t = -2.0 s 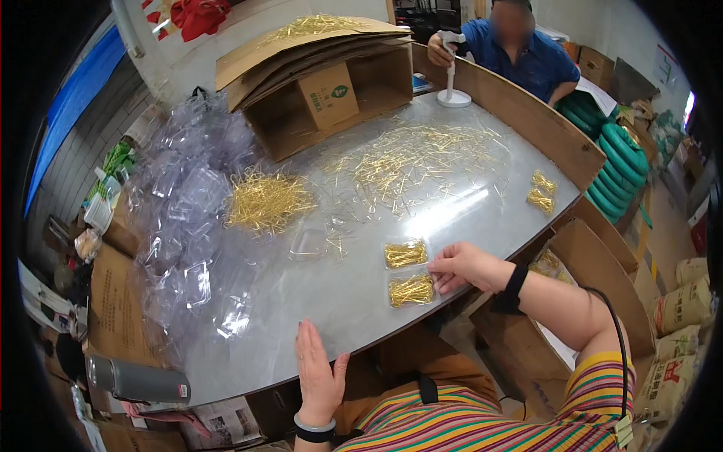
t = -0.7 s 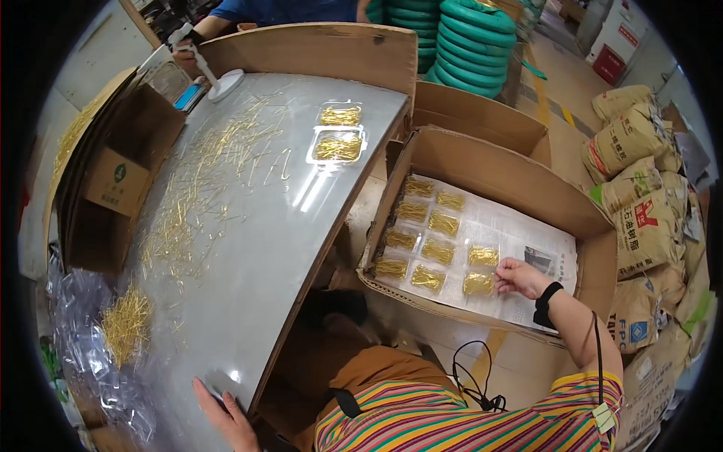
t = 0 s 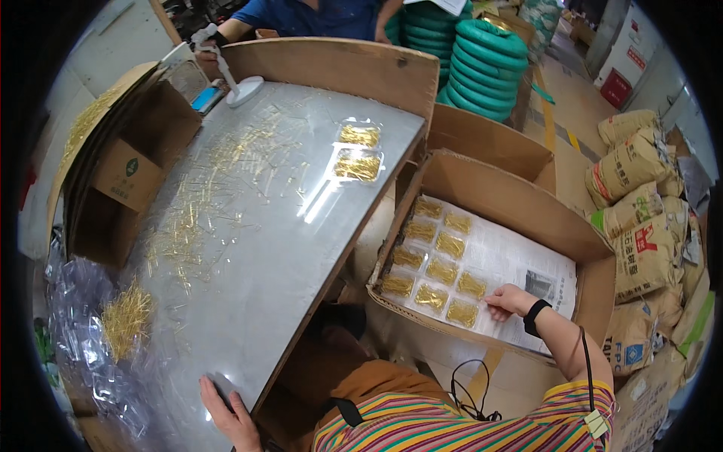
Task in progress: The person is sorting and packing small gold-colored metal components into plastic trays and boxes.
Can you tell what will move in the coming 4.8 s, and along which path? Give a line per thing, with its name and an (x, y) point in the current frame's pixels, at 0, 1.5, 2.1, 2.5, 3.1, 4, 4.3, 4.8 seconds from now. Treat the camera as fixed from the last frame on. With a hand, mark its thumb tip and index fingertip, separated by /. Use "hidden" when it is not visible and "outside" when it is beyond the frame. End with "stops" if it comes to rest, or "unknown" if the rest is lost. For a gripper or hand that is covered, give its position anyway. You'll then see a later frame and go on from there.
pair of clear trays filled with gold pins: (358, 153) (494, 228) (482, 249) (482, 249) hidden hidden hidden hidden
small bunch of gold pins: hidden hidden hidden hidden (197, 208) (202, 285) (203, 293) (202, 295)
left hand: (229, 394)/(206, 378) (232, 391)/(212, 376) (229, 391)/(210, 376) (241, 390)/(217, 377) (250, 370)/(224, 362) (255, 371)/(225, 364) (257, 370)/(225, 363) (254, 375)/(223, 365)
right hand: (485, 297)/(489, 306) (506, 230)/(508, 236) (493, 250)/(496, 256) (488, 219)/(487, 227) (205, 250)/(197, 221) (250, 325)/(228, 294) (252, 350)/(226, 314) (237, 342)/(214, 313)

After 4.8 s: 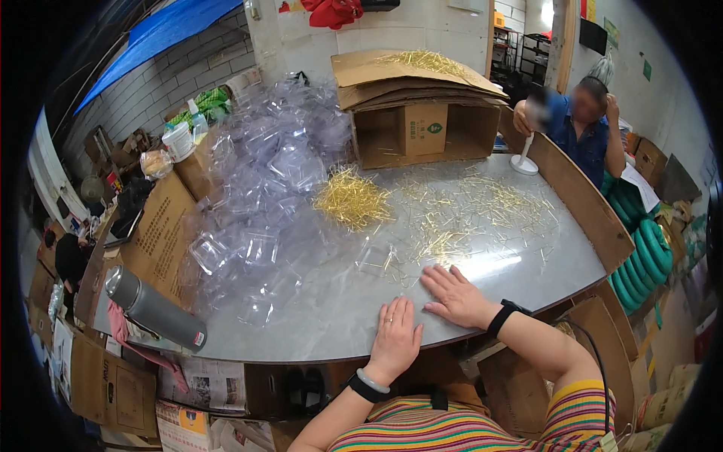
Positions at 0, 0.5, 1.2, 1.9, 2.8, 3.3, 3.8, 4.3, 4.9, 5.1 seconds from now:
small bunch of gold pins: (438, 251) (426, 271) (411, 306) (411, 312) (404, 310) (395, 321) (405, 322) stops
left hand: (420, 328)/(409, 301) (401, 330)/(382, 302) (421, 340)/(391, 297) (417, 333)/(396, 299) (408, 343)/(389, 302) (389, 343)/(378, 303) (409, 333)/(397, 302) (402, 337)/(403, 311) stops
right hand: (428, 298)/(428, 268) (420, 309)/(417, 284) (435, 320)/(428, 292) (414, 300)/(411, 293) (418, 329)/(420, 298) (414, 328)/(402, 303) (431, 328)/(421, 318) (425, 319)/(414, 303) (432, 335)/(434, 320) (424, 334)/(425, 320)

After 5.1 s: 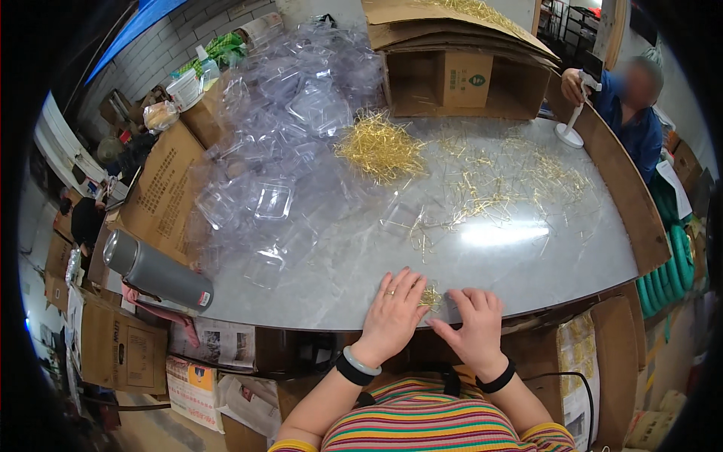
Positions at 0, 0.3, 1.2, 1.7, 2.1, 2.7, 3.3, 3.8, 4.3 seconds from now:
small bunch of gold pins: (429, 297) (431, 295) (401, 300) (411, 297) (422, 295) (430, 295) (432, 294) (422, 297) (418, 299)
left hand: (424, 308)/(423, 279) (422, 308)/(427, 279) (387, 319)/(381, 291) (404, 302)/(408, 289) (407, 313)/(408, 274) (419, 311)/(421, 279) (421, 311)/(424, 274) (416, 311)/(415, 274) (415, 313)/(412, 273)
right hand: (448, 311)/(451, 296) (456, 306)/(450, 288) (423, 317)/(413, 295) (419, 316)/(414, 283) (438, 311)/(437, 276) (454, 306)/(454, 299) (454, 303)/(449, 296) (429, 305)/(428, 273) (427, 301)/(423, 271)

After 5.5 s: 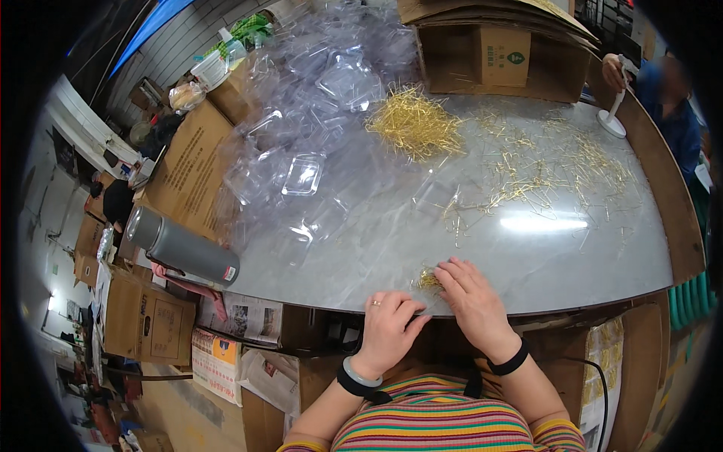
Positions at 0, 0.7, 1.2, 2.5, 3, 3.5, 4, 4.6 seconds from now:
small bunch of gold pins: (429, 280) (434, 277) (461, 283) (448, 288) (431, 280) (459, 268) (463, 270) (476, 270)
clear plastic tray: (435, 198) (435, 198) (435, 198) (435, 198) (435, 198) (426, 201) (405, 262) (397, 287)
left hand: (425, 318)/(419, 309) (427, 293)/(422, 284) (449, 300)/(456, 260) (432, 294)/(440, 255) (419, 293)/(423, 251) (421, 201)/(417, 221) (385, 251)/(381, 267) (371, 292)/(383, 276)
right hand: (444, 295)/(440, 271) (451, 291)/(443, 269) (477, 309)/(480, 283) (455, 308)/(451, 265) (455, 302)/(447, 277) (470, 286)/(470, 264) (474, 288)/(469, 269) (425, 313)/(418, 303)

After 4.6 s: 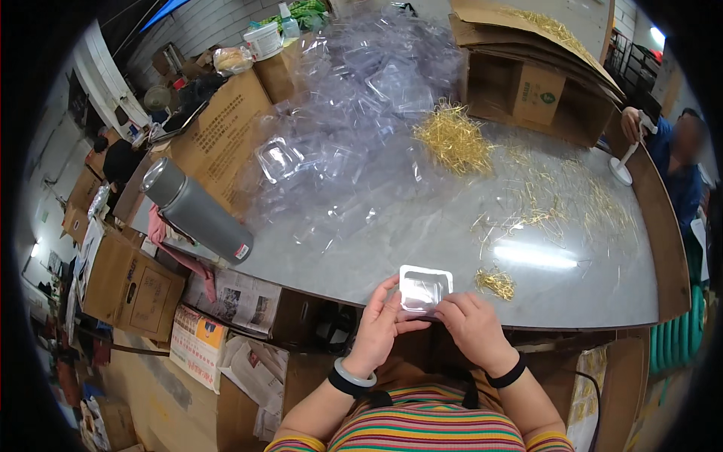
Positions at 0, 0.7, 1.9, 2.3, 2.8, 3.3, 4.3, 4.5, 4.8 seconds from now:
small bunch of gold pins: (495, 284) (495, 284) (495, 284) (477, 286) (445, 345) (450, 304) (467, 306) stops
clear plastic tray: (425, 289) (427, 300) (450, 305) (452, 353) (448, 341) (454, 302) (469, 301) stops
left hand: (395, 292)/(404, 278) (404, 309)/(410, 294) (412, 302)/(422, 288) (430, 340)/(442, 336) (431, 334)/(448, 329) (438, 303)/(438, 283) (454, 325)/(458, 289) stops
right hand: (442, 319)/(438, 308) (438, 319)/(433, 308) (447, 338)/(453, 320) (492, 301)/(488, 278) (468, 356)/(460, 336) (461, 320)/(459, 306) (496, 303)/(489, 292) (492, 308)/(489, 299) (490, 305)/(490, 299)

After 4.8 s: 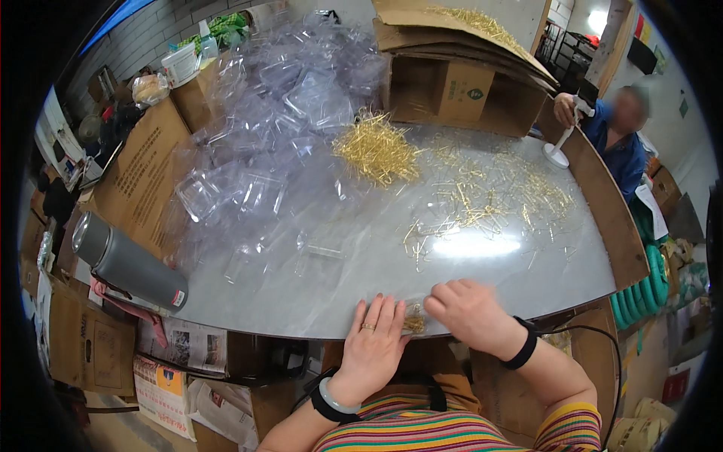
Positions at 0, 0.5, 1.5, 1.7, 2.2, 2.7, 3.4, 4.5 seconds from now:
small bunch of gold pins: (413, 323) (413, 322) (386, 291) (380, 288) (366, 278) stops
clear plastic tray: (413, 320) (413, 318) (384, 289) (378, 287) (366, 278) stops
small bunch of gold pins: hidden (476, 183) (458, 251) (472, 261) (434, 261) (434, 281) (428, 277) (434, 295)
left hand: (403, 339)/(403, 304) (409, 340)/(408, 309) (379, 313)/(371, 283) (375, 308)/(365, 282) (417, 324)/(406, 291) (432, 314)/(415, 274) (442, 301)/(414, 265) (431, 313)/(423, 277)
right hand: (439, 314)/(437, 309) (446, 233)/(431, 202) (443, 300)/(445, 259) (454, 317)/(458, 275) (437, 307)/(435, 279) (452, 293)/(457, 262) (459, 261)/(455, 248) (455, 267)/(450, 257)

